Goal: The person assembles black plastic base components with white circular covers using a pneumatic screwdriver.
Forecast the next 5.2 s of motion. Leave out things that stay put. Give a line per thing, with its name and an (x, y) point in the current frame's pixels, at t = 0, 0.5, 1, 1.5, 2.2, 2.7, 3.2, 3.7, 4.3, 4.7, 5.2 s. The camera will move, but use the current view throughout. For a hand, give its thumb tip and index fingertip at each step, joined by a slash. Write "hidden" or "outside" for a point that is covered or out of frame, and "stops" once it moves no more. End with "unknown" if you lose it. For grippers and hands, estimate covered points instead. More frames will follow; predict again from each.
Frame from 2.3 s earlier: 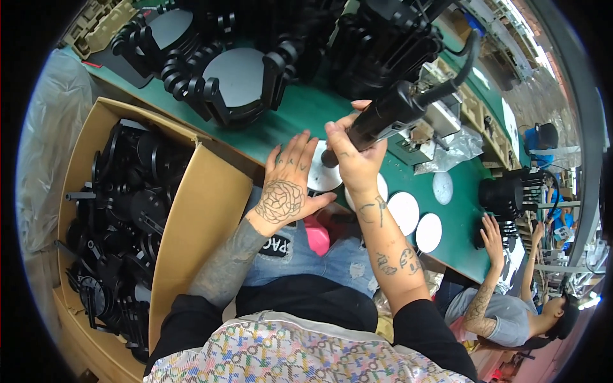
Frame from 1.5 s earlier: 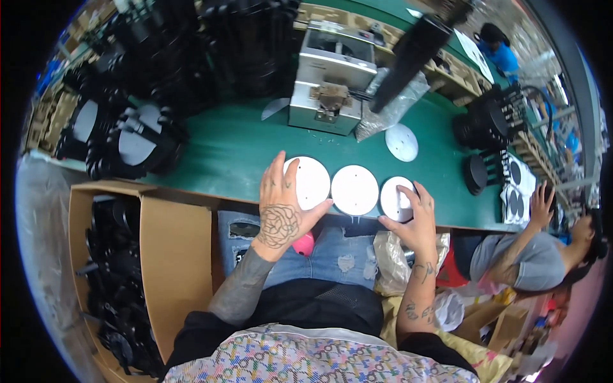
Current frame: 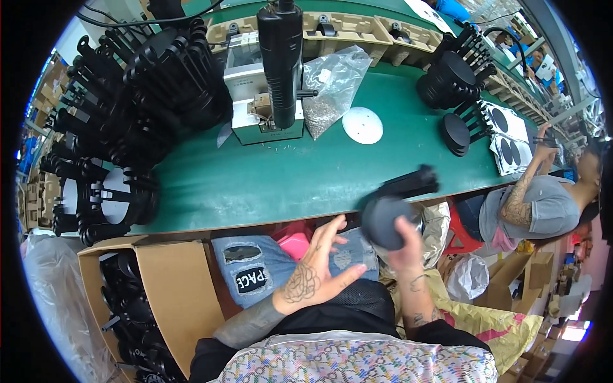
black base with white cover: (386, 225) (483, 164) hidden hidden hidden hidden hidden hidden hidden hidden hidden
black base with white cover: (386, 224) (483, 164) hidden hidden hidden hidden hidden hidden hidden hidden hidden
black base with white cover: (386, 223) (483, 163) hidden hidden hidden hidden hidden hidden hidden hidden hidden
black base with white cover: (387, 221) (483, 161) (474, 163) (474, 163) hidden hidden hidden hidden hidden hidden hidden
black round base with arm: hidden hidden hidden hidden hidden hidden hidden hidden (107, 303) (126, 306) (302, 228)
black round base with arm: hidden hidden hidden hidden hidden hidden hidden hidden (107, 300) (125, 309) (303, 220)
black round base with arm: hidden hidden hidden hidden hidden hidden hidden hidden (108, 310) (123, 319) (283, 230)
black round base with arm: hidden hidden hidden hidden hidden hidden (158, 306) (155, 295) (114, 319) (126, 335) (276, 244)
left hand: (358, 268)/(340, 216) (208, 263)/(195, 241) (148, 304)/(124, 297) (160, 296)/(146, 290) (172, 321)/(150, 301) (167, 304)/(161, 294) (154, 298)/(153, 294) (152, 284)/(146, 287) (97, 316)/(100, 309) (106, 331)/(106, 305) (251, 226)/(277, 219)
right hand: (399, 220)/(390, 203) (493, 160)/(486, 167) (415, 150)/(432, 137) (371, 151)/(378, 137) (368, 150)/(375, 137) (371, 145)/(378, 134) unknown

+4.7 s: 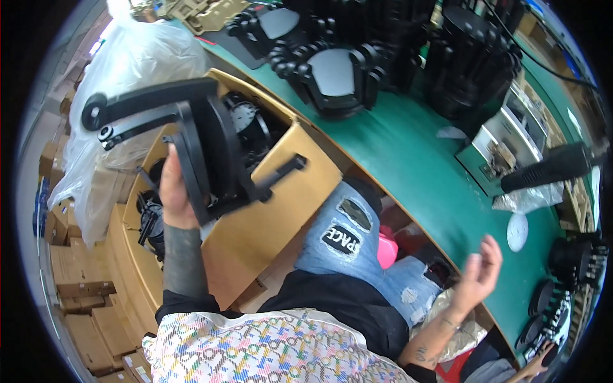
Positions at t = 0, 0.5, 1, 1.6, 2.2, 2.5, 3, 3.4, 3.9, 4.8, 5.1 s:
black round base with arm: (225, 153) (446, 257) (442, 256) (481, 266) (490, 260) stops
black round base with arm: (218, 153) (441, 248) (439, 250) (432, 247) (438, 255) (455, 233) (456, 225) stops
black round base with arm: (206, 158) (426, 241) (428, 260) (416, 255) (397, 248) (371, 217) (396, 264) (381, 172) (402, 176) (415, 182) (416, 184)
black round base with arm: (192, 172) (415, 245) (422, 272) (409, 265) (388, 255) (361, 232) (397, 275) (526, 287) (495, 283) stops
left hand: (176, 150)/(201, 131) (414, 216)/(426, 228) (419, 259)/(423, 246) (402, 245)/(411, 234) (389, 239)/(396, 230) (360, 212)/(368, 200) (381, 272)/(395, 251) (376, 155)/(384, 140) (399, 206)/(405, 178) (412, 242)/(433, 207) (405, 191)/(410, 160)
right hand: (472, 254)/(482, 246) (421, 284)/(435, 268) (428, 275)/(434, 261) (469, 285)/(488, 286) (452, 252)/(465, 240) (439, 265)/(437, 245) (408, 265)/(420, 235) (511, 310)/(515, 311) (484, 310)/(495, 285) (468, 290)/(482, 286) (460, 324)/(460, 326)

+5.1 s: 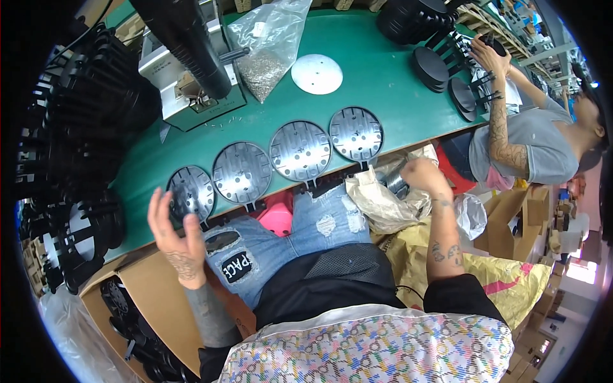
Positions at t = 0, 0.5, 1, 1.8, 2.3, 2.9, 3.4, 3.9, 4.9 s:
stack of white discs: hidden hidden hidden (447, 190) (350, 66) (317, 63) stops
white circular cover: hidden hidden hidden hidden hidden (350, 40) (365, 112) (356, 137) (354, 134)
left hand: (192, 211)/(167, 192) (165, 220)/(158, 204) (163, 218)/(159, 203) (174, 214)/(166, 201) (186, 204)/(173, 196) (185, 207)/(176, 200) (325, 188)/(314, 165) (359, 179)/(341, 129) (323, 190)/(287, 145)
right hand: (404, 173)/(407, 171) (361, 166)/(363, 152) (366, 178)/(368, 160) (449, 186)/(445, 174) (357, 49)/(360, 43) (369, 28)/(357, 34) (379, 93)/(374, 98) (371, 165)/(366, 146) (322, 50)/(341, 43)

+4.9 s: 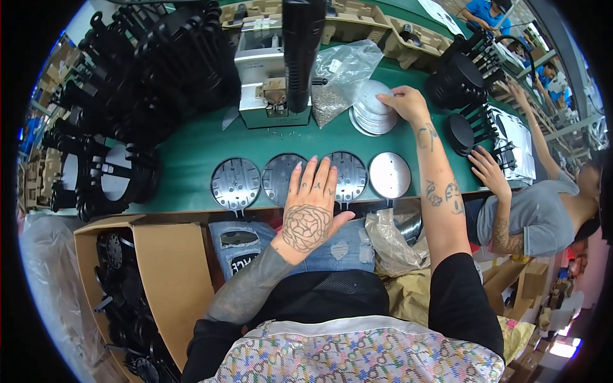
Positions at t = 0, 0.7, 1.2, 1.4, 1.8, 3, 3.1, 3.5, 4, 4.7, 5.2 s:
white circular cover: (374, 99) (346, 175) stops
white circular cover: hidden hidden hidden hidden hidden (375, 107) (369, 121) (364, 129) (361, 126) (284, 179) (284, 180)
left hand: (351, 215)/(333, 168) (342, 218)/(340, 168) (341, 219)/(340, 168) (341, 218)/(339, 168) (335, 210)/(333, 170) unknown
right hand: (377, 98)/(393, 96) (355, 199)/(354, 188) (356, 203)/(355, 185) (353, 198)/(352, 180) (341, 200)/(346, 184) (387, 109)/(409, 89) (381, 109)/(403, 92) (369, 131)/(392, 110) (370, 126)/(390, 119) (308, 170)/(309, 161) (300, 189)/(301, 171)

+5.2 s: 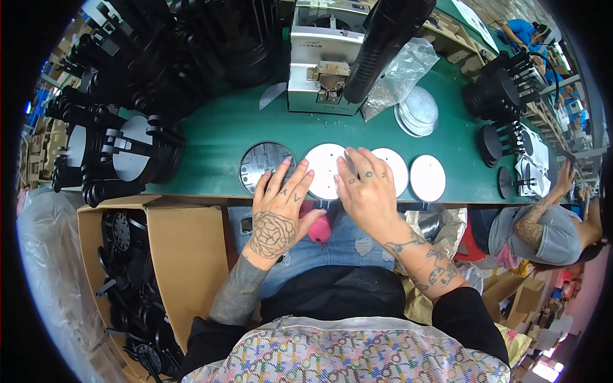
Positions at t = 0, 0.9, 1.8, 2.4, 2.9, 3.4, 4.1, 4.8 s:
black powered screwdriver: (385, 46) (385, 46) (385, 46) (385, 46) (387, 34) (374, 59) (377, 97) (294, 105)
white circular cover: hidden (433, 118) (272, 167) stops
left hand: (318, 213)/(312, 173) (277, 211)/(248, 168) (279, 210)/(252, 163) (275, 210)/(255, 171) (288, 186)/(263, 153) (286, 187)/(259, 151) (290, 183)/(261, 148) (293, 184)/(263, 148)
right hand: (339, 181)/(342, 162) (453, 112)/(455, 108) (295, 154)/(293, 141) (335, 134)/(341, 115) (351, 33)/(363, 18) (332, 66)/(349, 44) (335, 109)/(354, 84) (258, 127)/(272, 92)

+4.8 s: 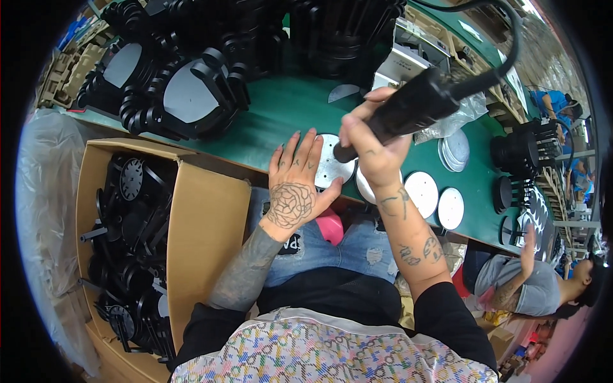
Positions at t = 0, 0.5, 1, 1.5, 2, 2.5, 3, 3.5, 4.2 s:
black powered screwdriver: (397, 115) (370, 111) (453, 71) (478, 173) (478, 126) (473, 121) (498, 200) (487, 197) (492, 112)
black round base with arm: (330, 162) (330, 162) (330, 162) (330, 162) (330, 162) (330, 162) (330, 162) (330, 162) (387, 185)
white circular cover: (330, 161) (330, 161) (330, 161) (330, 161) (330, 161) (330, 161) (330, 161) (330, 161) (388, 185)
left hand: (336, 182)/(319, 139) (334, 181)/(318, 138) (378, 217)/(383, 191) (392, 237)/(410, 211) (392, 237)/(410, 211) (389, 239)/(408, 211) (389, 240)/(408, 211) (362, 201)/(363, 150) (385, 209)/(379, 164)
right hand: (345, 119)/(368, 93) (325, 122)/(342, 98) (424, 62)/(440, 57) (454, 169)/(471, 157) (453, 121)/(465, 115) (449, 116)/(465, 99) (485, 194)/(500, 186) (475, 191)/(488, 185) (432, 230)/(448, 202)

